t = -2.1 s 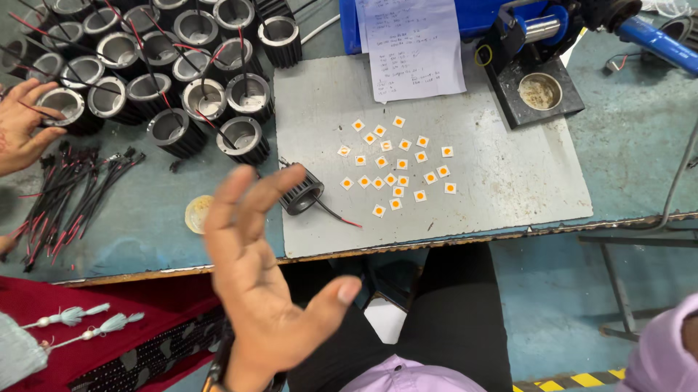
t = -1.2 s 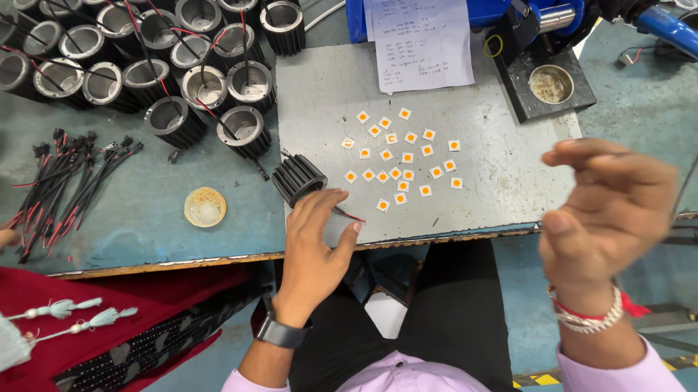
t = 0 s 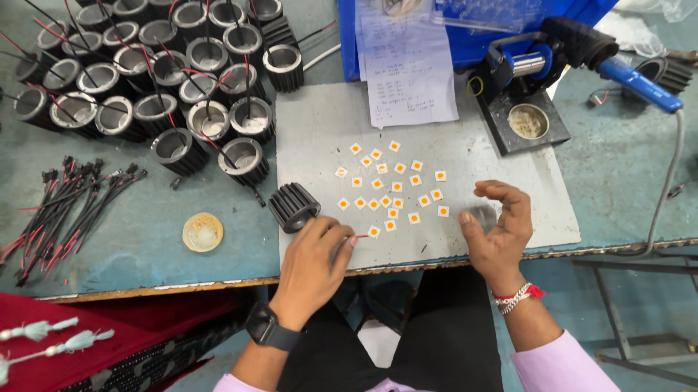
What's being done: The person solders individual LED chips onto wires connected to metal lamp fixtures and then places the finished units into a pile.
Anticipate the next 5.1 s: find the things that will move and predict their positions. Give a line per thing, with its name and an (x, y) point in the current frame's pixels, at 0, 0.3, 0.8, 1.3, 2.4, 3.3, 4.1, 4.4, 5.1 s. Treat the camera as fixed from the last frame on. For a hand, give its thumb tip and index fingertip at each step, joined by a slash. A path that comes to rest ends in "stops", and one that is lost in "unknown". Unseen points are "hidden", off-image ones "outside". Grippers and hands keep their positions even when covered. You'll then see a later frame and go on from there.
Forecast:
white and orange LED chip: (374, 231) (374, 231) (374, 231) (374, 231) (367, 239) stops
right hand: (462, 214)/(488, 190) (455, 219)/(477, 194) (454, 216)/(473, 195) (378, 238)/(370, 228) (371, 244)/(371, 233) (372, 245)/(364, 234) stops

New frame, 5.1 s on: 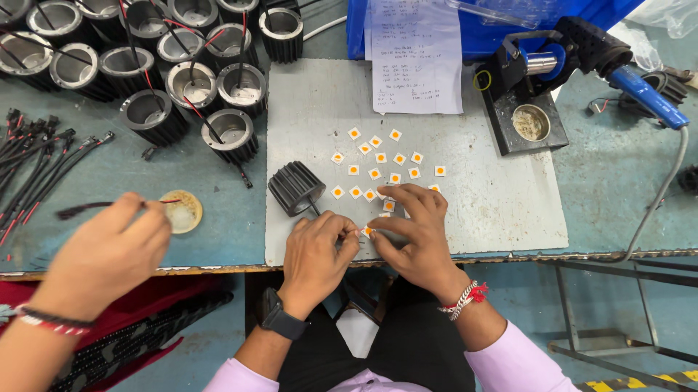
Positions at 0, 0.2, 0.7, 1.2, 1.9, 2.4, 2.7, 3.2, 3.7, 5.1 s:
blue soldering iron: (623, 78) (623, 78) (623, 78) (623, 78) (623, 78) (627, 77) (654, 99) (504, 268) (454, 264) (440, 266)
right hand: (375, 238)/(371, 227) (372, 236)/(372, 228) (371, 235)/(371, 233) (374, 247)/(368, 241) (599, 152)/(594, 148) (635, 88)/(654, 81) (678, 125)/(693, 116) (521, 282)/(526, 266) (473, 273)/(474, 259) (459, 278)/(459, 264)

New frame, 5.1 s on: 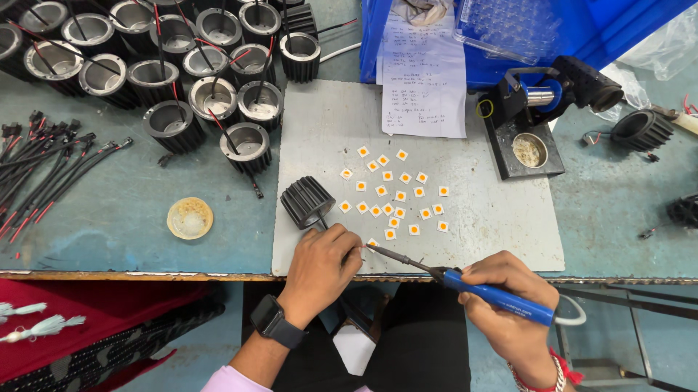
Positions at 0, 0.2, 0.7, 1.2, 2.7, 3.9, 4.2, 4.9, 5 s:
white and orange LED chip: (372, 245) (372, 245) (372, 245) (372, 245) (378, 265) (383, 264) (381, 260) (376, 252) (376, 253)
blue soldering iron: (452, 279) (446, 283) (445, 285) (486, 275) (403, 218) (396, 209) (395, 214) (403, 208) (403, 207)
left hand: (357, 251)/(356, 250) (357, 251)/(356, 249) (357, 251)/(357, 249) (358, 250)/(357, 250) (367, 261)/(372, 252) (370, 254)/(377, 248) (368, 257)/(375, 247) (365, 252)/(364, 250) (364, 253)/(360, 249)
right hand: (465, 293)/(466, 279) (462, 300)/(461, 287) (459, 302)/(458, 286) (494, 289)/(502, 275) (384, 268)/(392, 233) (392, 268)/(381, 228) (387, 267)/(381, 231) (378, 259)/(388, 219) (378, 260)/(386, 219)

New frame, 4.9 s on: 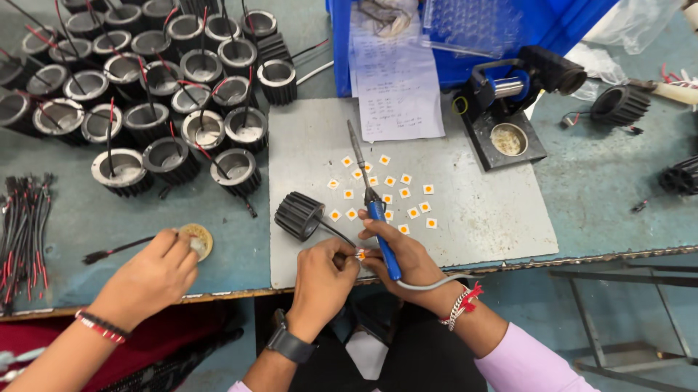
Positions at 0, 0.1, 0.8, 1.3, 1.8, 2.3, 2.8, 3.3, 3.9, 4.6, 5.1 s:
black finned lamp fixture with wire: (299, 216) (300, 216) (301, 213) (300, 213) (301, 213) (299, 214) (300, 213) (300, 212) (301, 212) (302, 203) (390, 209)
left hand: (352, 256)/(352, 254) (351, 257)/(347, 254) (352, 261)/(354, 254) (350, 254)/(343, 245) (349, 252)/(339, 245) (349, 253)/(339, 247) (349, 257)/(340, 246) (349, 256)/(338, 244) (348, 254)/(338, 242) (344, 244)/(337, 234) (96, 83)/(108, 103)
right hand: (365, 261)/(367, 221) (365, 262)/(365, 222) (364, 259)/(364, 218) (365, 259)/(366, 218) (364, 258)/(366, 217) (363, 259)/(365, 218) (363, 258)/(365, 218) (365, 258)/(366, 217) (365, 258)/(366, 217) (378, 252)/(380, 208) unknown

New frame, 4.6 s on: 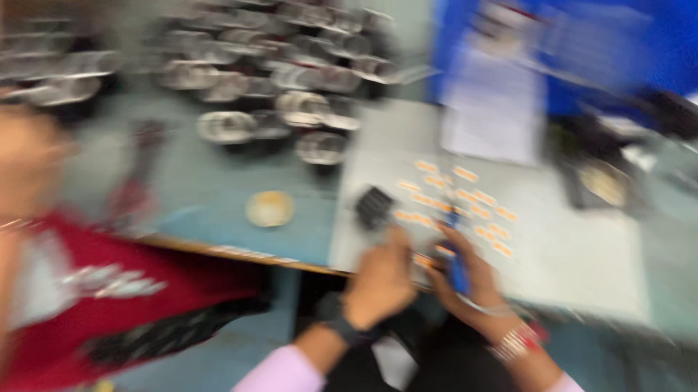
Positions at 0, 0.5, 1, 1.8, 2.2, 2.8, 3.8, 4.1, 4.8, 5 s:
black finned lamp fixture with wire: (374, 208) (465, 234) (368, 214) (385, 218) stops
white and orange LED chip: (421, 261) hidden hidden (437, 270) stops
blue soldering iron: (450, 224) hidden hidden (464, 229) (465, 229) (468, 232) (459, 240) (466, 233) stops
left hand: (405, 256)/(400, 245) (238, 66)/(243, 85) (388, 255)/(381, 243) (421, 270)/(416, 256) (421, 271)/(416, 258) (420, 273)/(417, 260) (426, 272)/(430, 263) (426, 274)/(434, 267) (428, 280)/(432, 270) (431, 278)/(435, 270)

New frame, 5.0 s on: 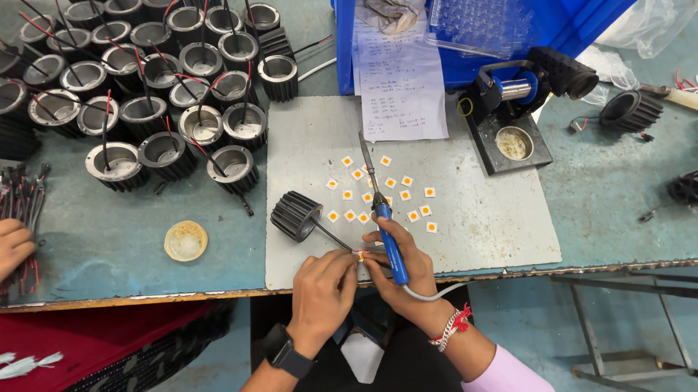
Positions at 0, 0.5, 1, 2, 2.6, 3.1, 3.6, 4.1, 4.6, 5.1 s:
blue soldering iron: (383, 210) (385, 209) (385, 209) (383, 210) (382, 210) (382, 210) (382, 211) (399, 211) (482, 280) (451, 300)
left hand: (352, 266)/(354, 257) (353, 264)/(352, 255) (353, 263)/(347, 253) (356, 261)/(353, 249) (353, 265)/(347, 240) (353, 266)/(352, 245) (352, 266)/(351, 251) (353, 264)/(352, 247) (352, 267)/(351, 249) (356, 273)/(354, 252)
right hand: (368, 261)/(382, 219) (369, 260)/(383, 216) (369, 261)/(383, 218) (370, 260)/(382, 218) (369, 261)/(381, 218) (369, 260)/(381, 218) (369, 259)/(381, 219) (392, 254)/(407, 216) (499, 301)/(496, 282) (470, 310)/(464, 298)

